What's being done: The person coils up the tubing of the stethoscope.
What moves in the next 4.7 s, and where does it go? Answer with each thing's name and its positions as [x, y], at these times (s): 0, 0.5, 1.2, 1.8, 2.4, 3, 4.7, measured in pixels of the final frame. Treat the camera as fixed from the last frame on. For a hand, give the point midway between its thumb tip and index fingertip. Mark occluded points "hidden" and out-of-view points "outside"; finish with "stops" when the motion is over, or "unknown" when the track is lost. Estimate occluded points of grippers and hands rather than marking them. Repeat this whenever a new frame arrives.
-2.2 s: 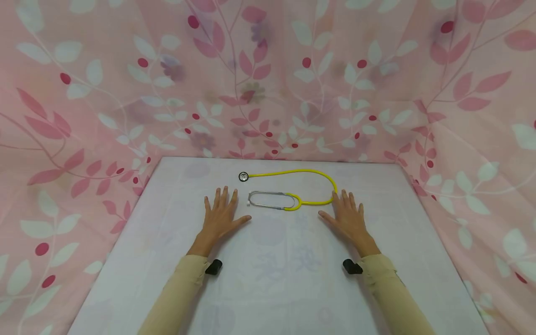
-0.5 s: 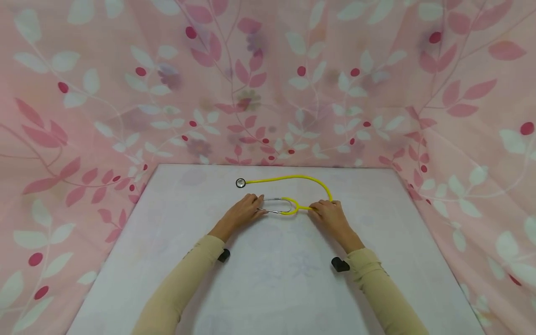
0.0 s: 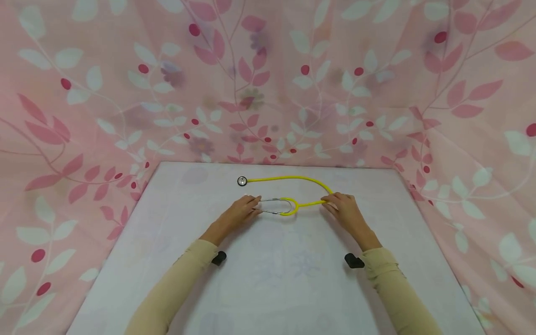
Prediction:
yellow stethoscope: [291, 201] [293, 202] [291, 207] [285, 193] [273, 194] [278, 202] [282, 195]
left hand: [259, 207] [271, 213] [280, 212] [272, 196] [260, 191] [269, 205] [269, 200]
right hand: [321, 203] [296, 195] [280, 202] [275, 208] [273, 217] [274, 195] [278, 201]

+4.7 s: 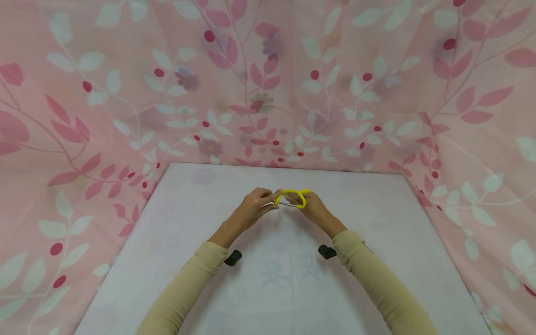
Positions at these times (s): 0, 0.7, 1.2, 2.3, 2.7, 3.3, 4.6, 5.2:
left hand: [277, 201] [272, 197] [272, 198] [279, 210] [281, 212] [278, 201] [277, 205] [279, 209]
right hand: [285, 203] [278, 216] [276, 217] [284, 196] [288, 197] [284, 200] [286, 202] [287, 193]

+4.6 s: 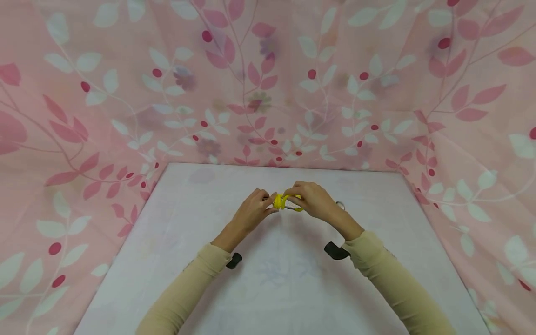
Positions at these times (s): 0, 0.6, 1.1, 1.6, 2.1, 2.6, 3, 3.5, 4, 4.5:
yellow stethoscope: [284, 201] [289, 202] [292, 205] [291, 197] [281, 189] [279, 195] [281, 193] [283, 201] stops
left hand: [275, 203] [277, 208] [279, 210] [279, 200] [271, 190] [268, 195] [270, 194] [274, 203] stops
right hand: [284, 200] [286, 191] [289, 195] [290, 200] [280, 221] [281, 223] [281, 215] [284, 210] [287, 208] [291, 206]

